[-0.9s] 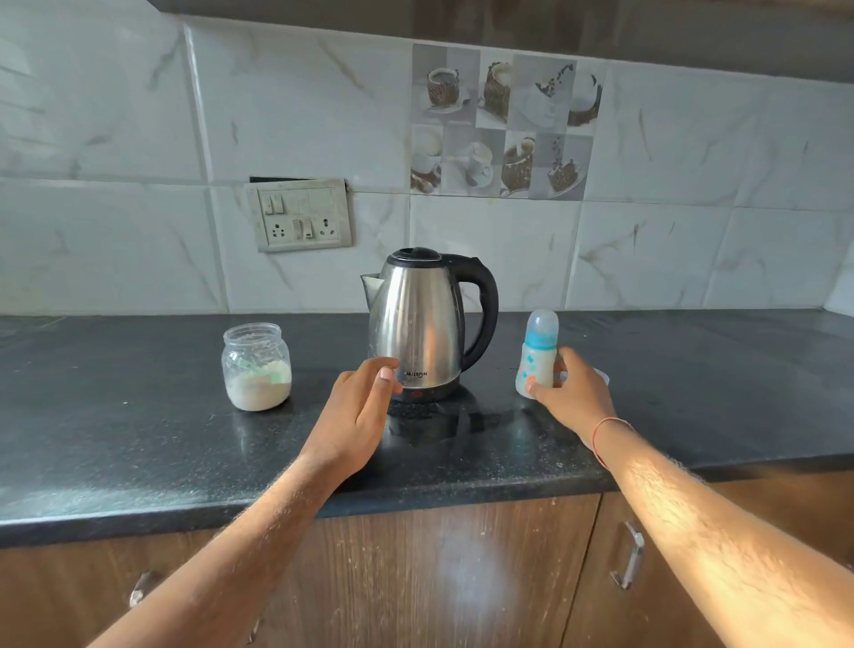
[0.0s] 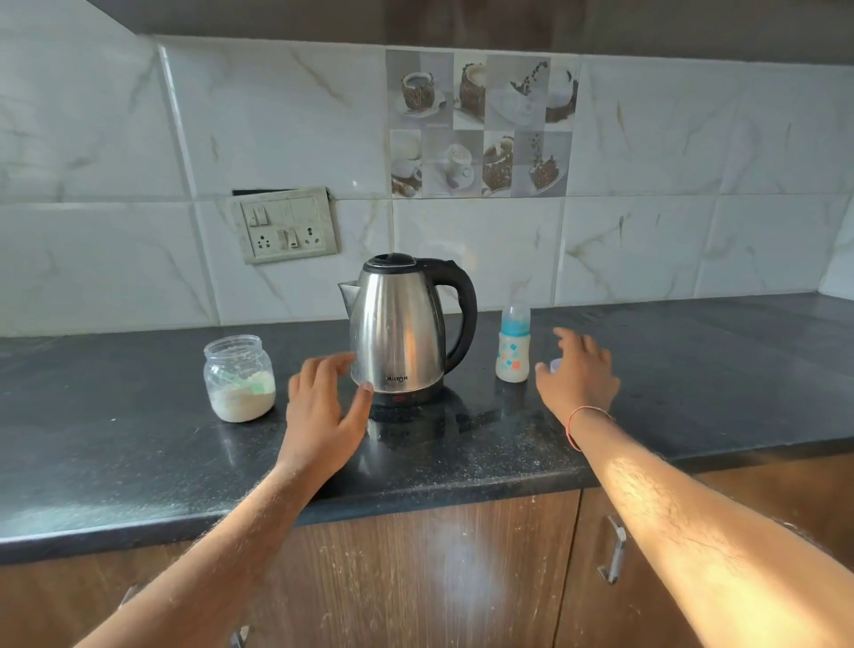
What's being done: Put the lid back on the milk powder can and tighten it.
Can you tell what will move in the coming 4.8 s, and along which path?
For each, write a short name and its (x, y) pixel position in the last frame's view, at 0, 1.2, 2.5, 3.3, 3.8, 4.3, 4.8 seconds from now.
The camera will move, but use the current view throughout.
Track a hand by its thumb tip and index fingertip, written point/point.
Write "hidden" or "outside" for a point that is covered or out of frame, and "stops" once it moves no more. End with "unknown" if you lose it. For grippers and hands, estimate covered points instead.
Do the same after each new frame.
clear jar of milk powder: (240, 379) (336, 391) (398, 398) stops
pale lavender jar lid: (556, 365) (481, 415) (378, 360) stops
left hand: (366, 382)/(349, 355) (373, 422)/(324, 392) (422, 434)/(386, 392) stops
right hand: (542, 366)/(558, 331) (474, 434)/(484, 369) (383, 374)/(364, 347) (358, 356)/(362, 340) (363, 335)/(381, 333) (362, 331)/(371, 335) (366, 329)/(382, 334)

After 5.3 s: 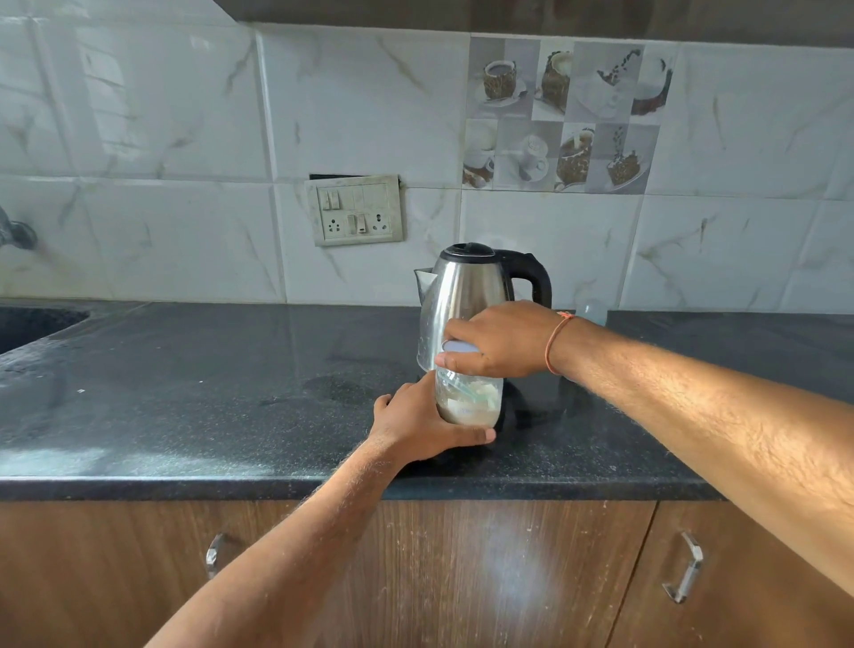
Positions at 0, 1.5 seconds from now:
clear jar of milk powder: (468, 394) (350, 355)
pale lavender jar lid: (466, 351) (348, 323)
left hand: (493, 430)/(461, 385) (374, 386)/(340, 377)
right hand: (439, 359)/(466, 352) (573, 371)/(605, 354)

